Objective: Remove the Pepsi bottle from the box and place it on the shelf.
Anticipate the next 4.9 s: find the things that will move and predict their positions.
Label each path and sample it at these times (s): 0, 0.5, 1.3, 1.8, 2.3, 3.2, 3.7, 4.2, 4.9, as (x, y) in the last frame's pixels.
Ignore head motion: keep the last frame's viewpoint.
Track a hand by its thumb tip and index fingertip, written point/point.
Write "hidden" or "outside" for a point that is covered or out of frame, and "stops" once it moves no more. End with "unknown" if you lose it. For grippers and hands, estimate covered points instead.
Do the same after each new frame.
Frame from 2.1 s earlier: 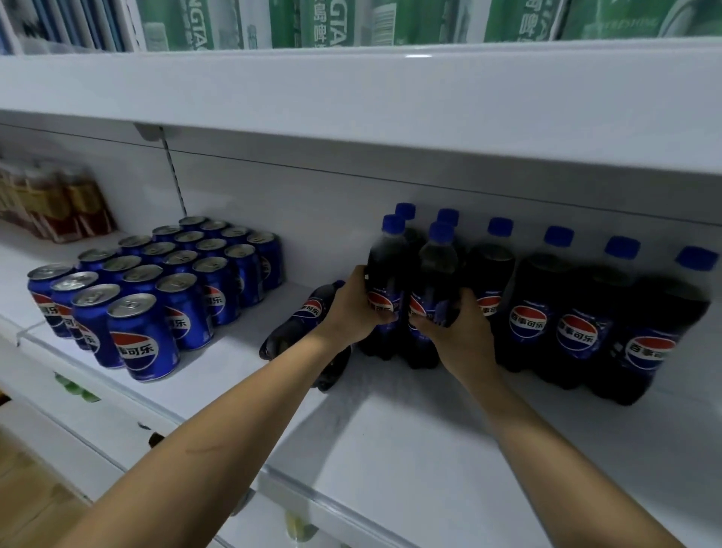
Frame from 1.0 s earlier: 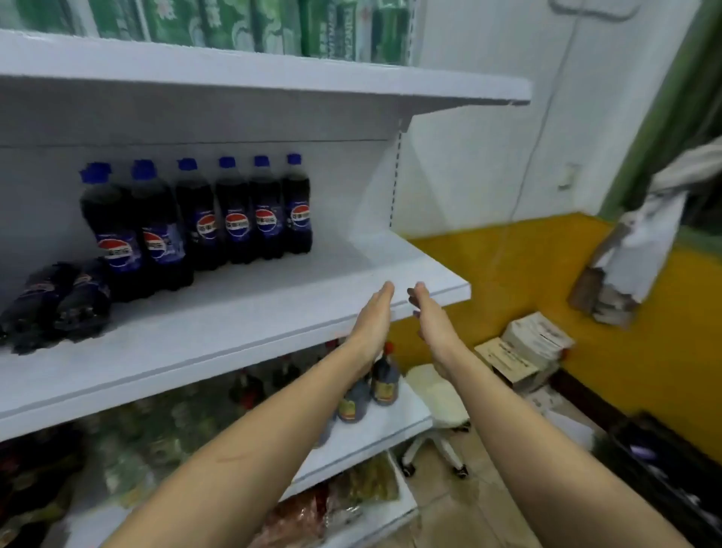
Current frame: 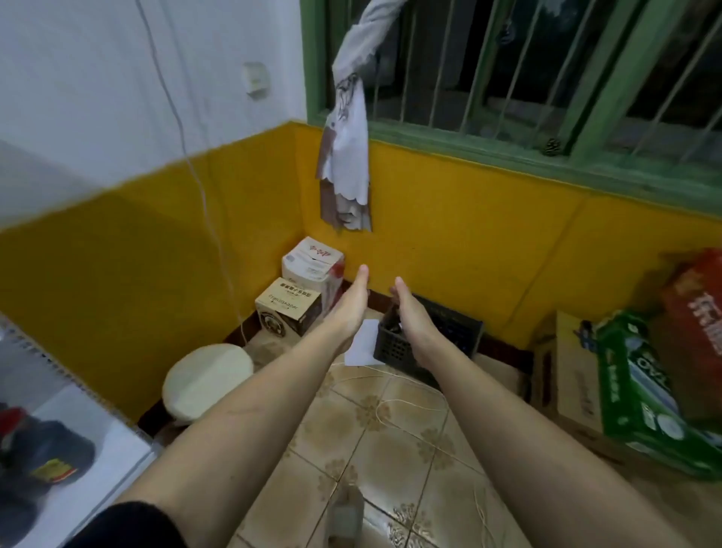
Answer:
Pepsi bottle with blue cap: hidden hidden (424, 323) (424, 323) (420, 331) (429, 237) (420, 160) (414, 142) (332, 196)
Pepsi bottle with blue cap: hidden hidden (442, 328) (442, 328) (439, 345) (445, 245) (443, 167) (441, 145) (343, 187)
left hand: (370, 259)/(367, 276) (422, 230)/(421, 247) (451, 260)/(445, 273) (413, 336)/(412, 330) (415, 343)/(415, 337) (428, 250)/(429, 252) (423, 173)/(418, 168) (424, 155)/(400, 145) (343, 218)/(282, 214)
right hand: (396, 277)/(391, 283) (441, 247)/(436, 257) (463, 269)/(461, 279) (438, 339)/(439, 341) (429, 346)/(444, 350) (444, 241)/(437, 253) (440, 158)/(435, 172) (443, 133)/(431, 144) (345, 192)/(326, 191)

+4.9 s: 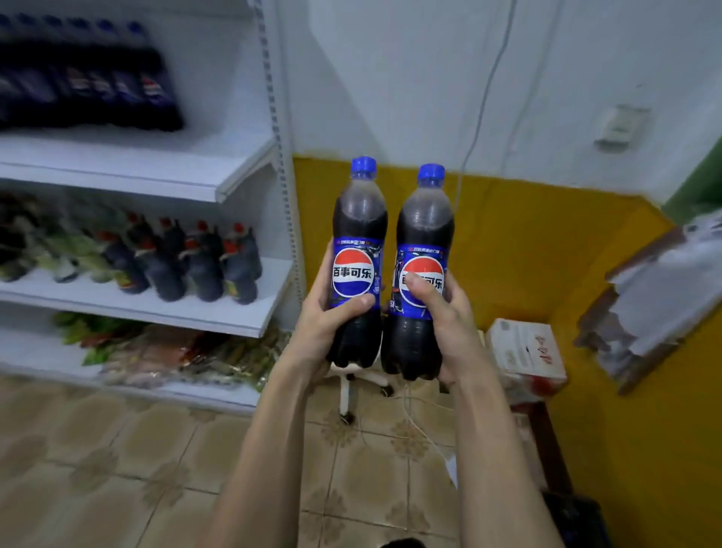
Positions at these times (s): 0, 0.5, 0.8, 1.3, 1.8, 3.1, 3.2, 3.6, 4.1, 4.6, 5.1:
Pepsi bottle with blue cap: (358, 266) outside outside outside outside (19, 60) (19, 61) (16, 61) outside hidden hidden
Pepsi bottle with blue cap: (420, 273) (61, 264) (2, 247) (17, 141) (17, 70) (62, 70) (62, 70) (61, 71) (13, 60) hidden hidden
left hand: (375, 301)/(348, 249) (49, 303)/(26, 256) outside (11, 177)/outside (5, 94)/(17, 102) (73, 101)/(45, 80) (73, 102)/(43, 79) (69, 106)/(50, 88) (98, 103)/(111, 104) (230, 164)/(265, 178) (454, 354)/(468, 379)
right hand: (399, 277)/(407, 263) (59, 276)/(84, 261) outside/(26, 249) (13, 152)/(24, 150) (13, 85)/(31, 79) (69, 91)/(97, 81) (72, 93)/(98, 84) (73, 100)/(93, 86) (81, 84)/(100, 88) (243, 177)/(276, 185) (445, 386)/(455, 390)

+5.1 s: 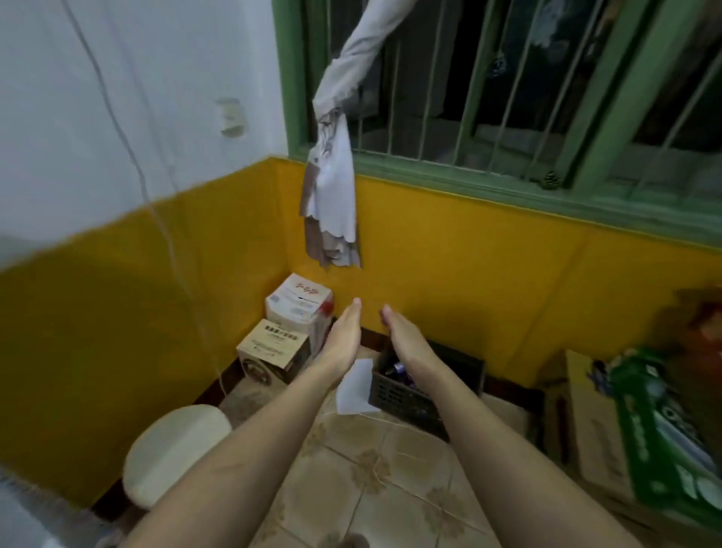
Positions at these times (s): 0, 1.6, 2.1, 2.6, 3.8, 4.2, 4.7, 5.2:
Pepsi bottle with blue cap: hidden (441, 359) (429, 382) (433, 382) (421, 262) (428, 245) (402, 261) (376, 413)
Pepsi bottle with blue cap: hidden (458, 365) (455, 388) (457, 386) (456, 258) (456, 242) (424, 248) (379, 358)
left hand: (365, 290)/(365, 305) (430, 375)/(429, 379) (439, 389)/(425, 389) (443, 388)/(429, 389) (429, 260)/(423, 264) (440, 245)/(431, 245) (419, 251)/(393, 279) (382, 416)/(346, 435)
right hand: (385, 305)/(378, 310) (458, 383)/(458, 383) (443, 393)/(460, 396) (446, 379)/(451, 398) (446, 269)/(450, 260) (461, 229)/(444, 243) (429, 232)/(415, 249) (370, 334)/(359, 375)

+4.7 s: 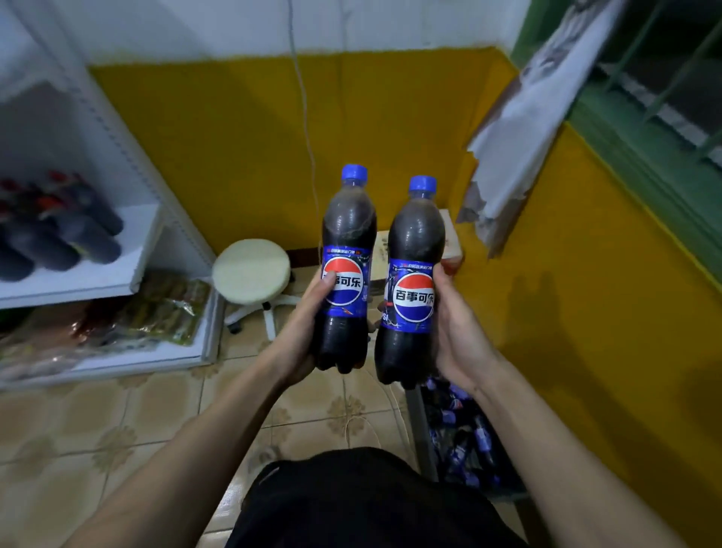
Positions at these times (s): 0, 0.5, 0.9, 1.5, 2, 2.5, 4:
Pepsi bottle with blue cap: (345, 271) outside outside outside outside outside outside
Pepsi bottle with blue cap: (412, 282) (69, 335) outside outside outside outside outside
left hand: (343, 277)/(354, 284) outside/(57, 360) outside outside outside outside outside
right hand: (432, 268)/(391, 274) (83, 303)/(52, 328) outside outside outside outside outside

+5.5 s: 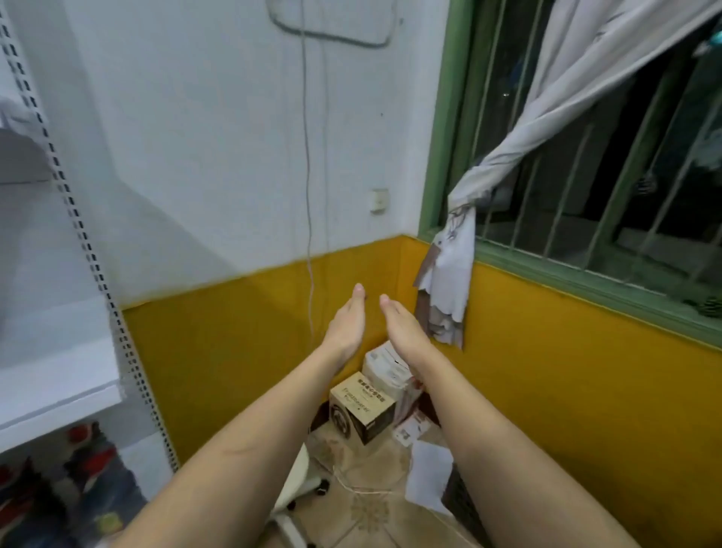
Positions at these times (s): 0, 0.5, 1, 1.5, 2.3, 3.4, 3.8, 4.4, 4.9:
Pepsi bottle with blue cap: hidden hidden (505, 505) (505, 505) (509, 510) (520, 484) (525, 400) (520, 308) (533, 301)
Pepsi bottle with blue cap: hidden hidden (537, 532) (537, 532) (535, 534) (546, 509) (552, 426) (556, 329) (555, 308)
left hand: (359, 283)/(367, 293) (498, 323)/(501, 335) (524, 383)/(527, 400) (525, 458)/(521, 466) (511, 526)/(492, 509) (523, 485)/(520, 493) (524, 402)/(522, 416) (523, 312)/(530, 325) (547, 310)/(541, 316)
right hand: (383, 295)/(380, 295) (525, 332)/(519, 341) (566, 397)/(561, 411) (562, 499)/(560, 501) (534, 547)/(543, 536) (545, 502)/(541, 500) (556, 424)/(549, 419) (573, 313)/(547, 321) (541, 302)/(552, 298)

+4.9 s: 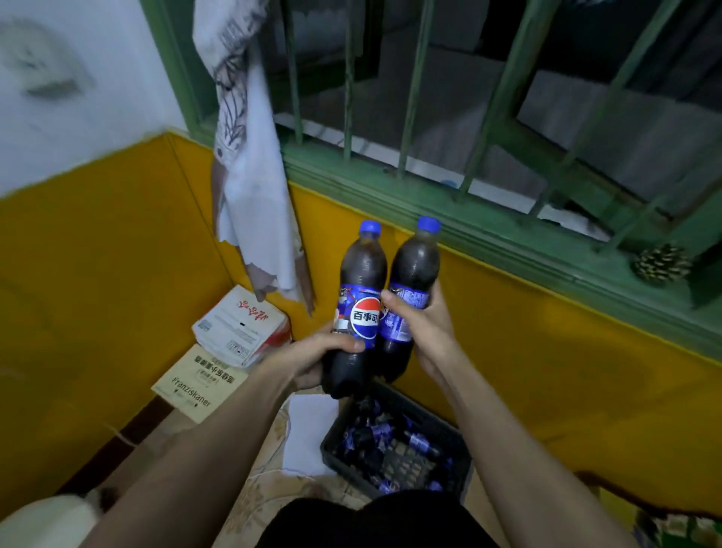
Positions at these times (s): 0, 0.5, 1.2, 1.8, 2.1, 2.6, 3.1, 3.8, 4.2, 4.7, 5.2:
Pepsi bottle with blue cap: (358, 311) (315, 402) hidden hidden hidden hidden hidden hidden hidden hidden hidden
Pepsi bottle with blue cap: (406, 299) (383, 378) hidden hidden hidden hidden hidden hidden hidden hidden hidden
left hand: (372, 362)/(379, 331) (349, 440)/(312, 362) unknown
right hand: (378, 300)/(404, 274) (374, 356)/(352, 346) unknown

